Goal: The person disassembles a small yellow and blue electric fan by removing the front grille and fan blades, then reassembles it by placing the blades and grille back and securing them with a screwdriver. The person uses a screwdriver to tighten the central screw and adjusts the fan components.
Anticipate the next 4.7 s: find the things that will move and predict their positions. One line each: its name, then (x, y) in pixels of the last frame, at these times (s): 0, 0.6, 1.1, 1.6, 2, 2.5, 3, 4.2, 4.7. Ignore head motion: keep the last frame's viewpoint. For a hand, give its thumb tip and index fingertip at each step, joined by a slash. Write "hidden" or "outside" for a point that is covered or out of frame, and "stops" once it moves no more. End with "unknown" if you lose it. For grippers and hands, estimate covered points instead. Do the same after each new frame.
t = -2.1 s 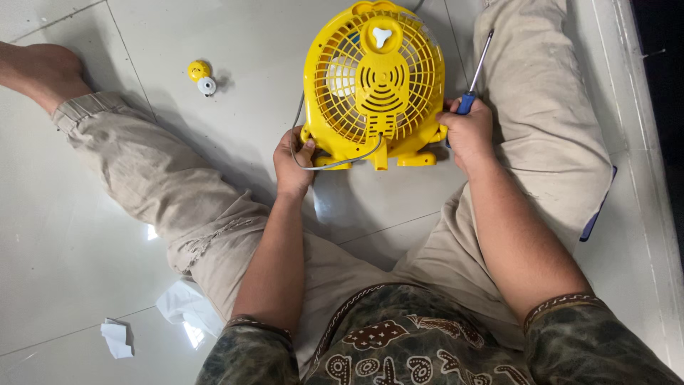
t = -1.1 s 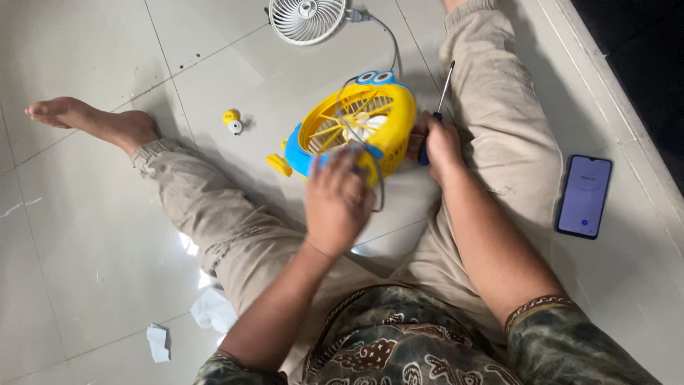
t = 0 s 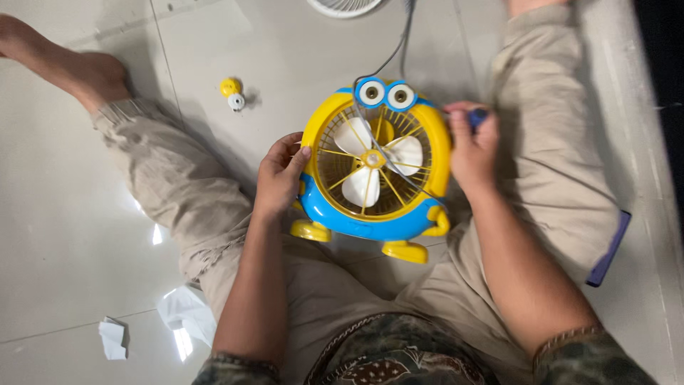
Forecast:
yellow and blue electric fan: (373, 164) (357, 129) (356, 139) (361, 158) (360, 159) (358, 155) (359, 153) (382, 170) (397, 174)
blue-handled screwdriver: (476, 118) (479, 92) (452, 109) hidden hidden hidden hidden hidden hidden
left hand: (306, 148)/(304, 134) (312, 144)/(310, 142) (313, 143)/(308, 138) (339, 143)/(319, 131) (338, 144)/(321, 129) (339, 141)/(322, 130) (336, 132)/(322, 125) (391, 189)/(359, 159) (384, 186)/(361, 165)
right hand: (456, 106)/(456, 108) (465, 103)/(460, 112) (451, 124)/(463, 115) (439, 163)/(422, 150) (401, 159)/(416, 141) (350, 168)/(349, 154) (341, 175)/(341, 124) (404, 197)/(422, 146) (408, 191)/(422, 148)

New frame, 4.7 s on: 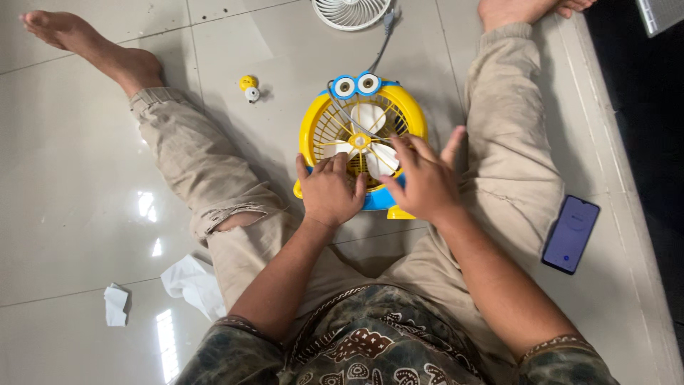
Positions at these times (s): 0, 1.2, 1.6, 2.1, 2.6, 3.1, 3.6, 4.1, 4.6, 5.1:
yellow and blue electric fan: (361, 143) (364, 141) (355, 134) (343, 143) (343, 143) (362, 148) (366, 146) (362, 150) (364, 152) (390, 141)
small white knob: (252, 94) (252, 94) (252, 94) (252, 94) (252, 94) (252, 94) (252, 94) (254, 105) (281, 136) (265, 142)
grey power cord with plug: (379, 56) (373, 51) (480, 49) (467, 66) stops
left hand: (362, 177)/(343, 157) (321, 154)/(318, 148) (314, 150)/(312, 146) (284, 129)/(293, 114) (357, 115)/(372, 94) (285, 137)/(285, 129) (287, 138)/(289, 138) (267, 111)/(252, 101) (286, 150)/(274, 123) (285, 157)/(265, 135)
right hand: (382, 179)/(394, 139) (386, 86)/(385, 84) (467, 88)/(478, 66) (377, 183)/(394, 136) (393, 185)/(385, 118) (415, 166)/(433, 135) (420, 166)/(431, 146) (425, 165)/(435, 146) (412, 173)/(417, 161) (441, 151)/(456, 134)

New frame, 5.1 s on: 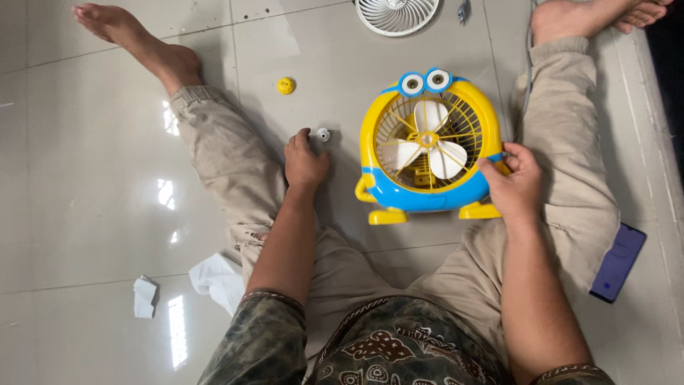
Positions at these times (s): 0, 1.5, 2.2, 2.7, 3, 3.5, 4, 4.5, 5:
yellow and blue electric fan: (430, 147) (387, 129) (402, 129) (400, 129) (417, 128) (414, 132) (416, 130) stops
blue-handled screwdriver: hidden (474, 194) (485, 139) stops
left hand: (321, 153)/(305, 131) (346, 151)/(341, 157) (352, 153)/(349, 149) (347, 150)/(348, 146) (358, 158)/(362, 154) (347, 146)/(349, 140) (313, 143)/(303, 135) (324, 151)/(295, 117) (326, 151)/(313, 121)
right hand: (481, 160)/(497, 144) (466, 179)/(461, 186) (440, 191)/(450, 186) (445, 203)/(446, 199) (477, 191)/(470, 192) (488, 152)/(486, 150) (478, 156)/(476, 157) (505, 148)/(494, 153) (514, 143)/(497, 152)

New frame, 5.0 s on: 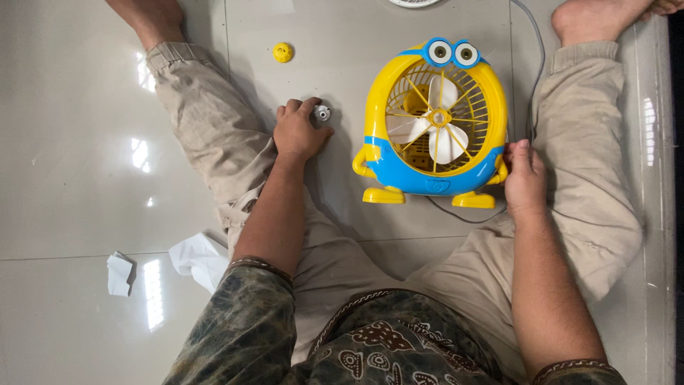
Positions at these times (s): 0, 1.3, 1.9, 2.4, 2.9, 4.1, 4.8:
round white fan grille: (415, 2) (415, 2) outside outside outside (448, 139) (444, 122)
left hand: (330, 135)/(318, 101) (352, 155)/(293, 107) (359, 153)/(299, 109) (357, 156)/(297, 111) (358, 155)/(298, 110) (365, 144)/(332, 114) (390, 135)/(360, 98)
right hand: (526, 141)/(506, 148) (525, 56)/(529, 53) (436, 23)/(437, 7) (432, 13)/outside (443, 20)/(442, 8) (492, 151)/(495, 149) (474, 146)/(495, 125)

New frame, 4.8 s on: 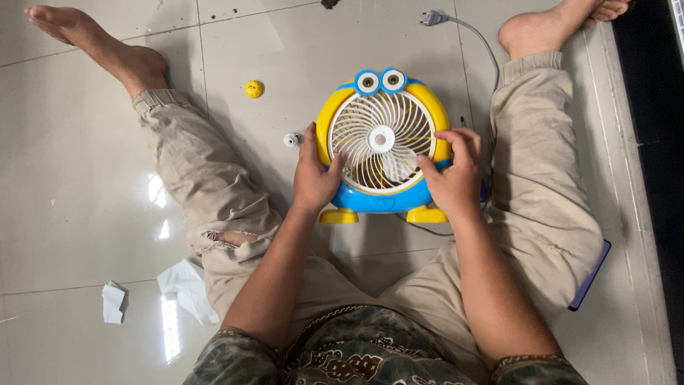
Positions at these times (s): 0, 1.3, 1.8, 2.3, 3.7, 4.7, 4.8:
round white fan grille: (382, 139) (391, 136) (411, 174) (401, 172) (313, 60) (374, 158) (373, 156)
crumpled white tissue: outside outside outside outside (430, 26) (423, 150) (444, 127)
left hand: (342, 153)/(310, 121) (337, 155)/(327, 129) (330, 151)/(315, 127) (366, 179)/(354, 164) (282, 87)/(281, 78) (334, 171)/(334, 158) (333, 171)/(334, 157)
right hand: (421, 158)/(437, 138) (427, 171)/(432, 148) (411, 219)/(442, 151) (396, 219)/(448, 150) (421, 25)/(421, 9) (425, 171)/(418, 153) (442, 157)/(437, 140)

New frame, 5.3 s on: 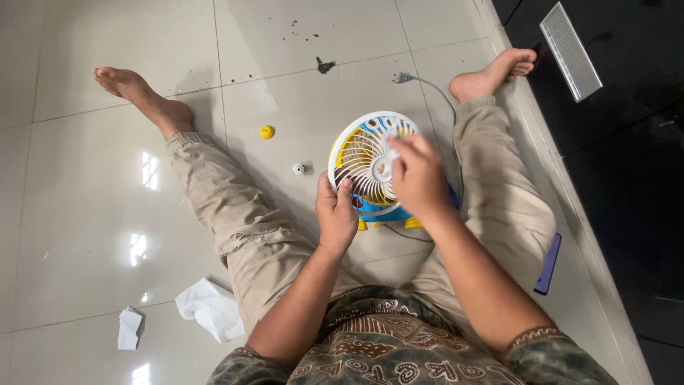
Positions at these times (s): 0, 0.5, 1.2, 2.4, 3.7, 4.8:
yellow and blue electric fan: (383, 173) (383, 173) (383, 173) (383, 173) (383, 173) (368, 171)
round white fan grille: (377, 164) (376, 165) (369, 154) (363, 151) (299, 124) (307, 134)
crumpled white tissue: (391, 144) (379, 181) (369, 167) (410, 119) stops
left hand: (347, 179)/(347, 174) (344, 178)/(344, 173) (337, 175)/(338, 169) (337, 179)/(331, 167) (278, 136)/(278, 131) (290, 176)/(284, 165)
right hand: (400, 160)/(390, 142) (388, 185)/(375, 170) (383, 179)/(376, 164) (412, 126)/(403, 116) (401, 172)/(408, 152) (414, 190)/(419, 174)

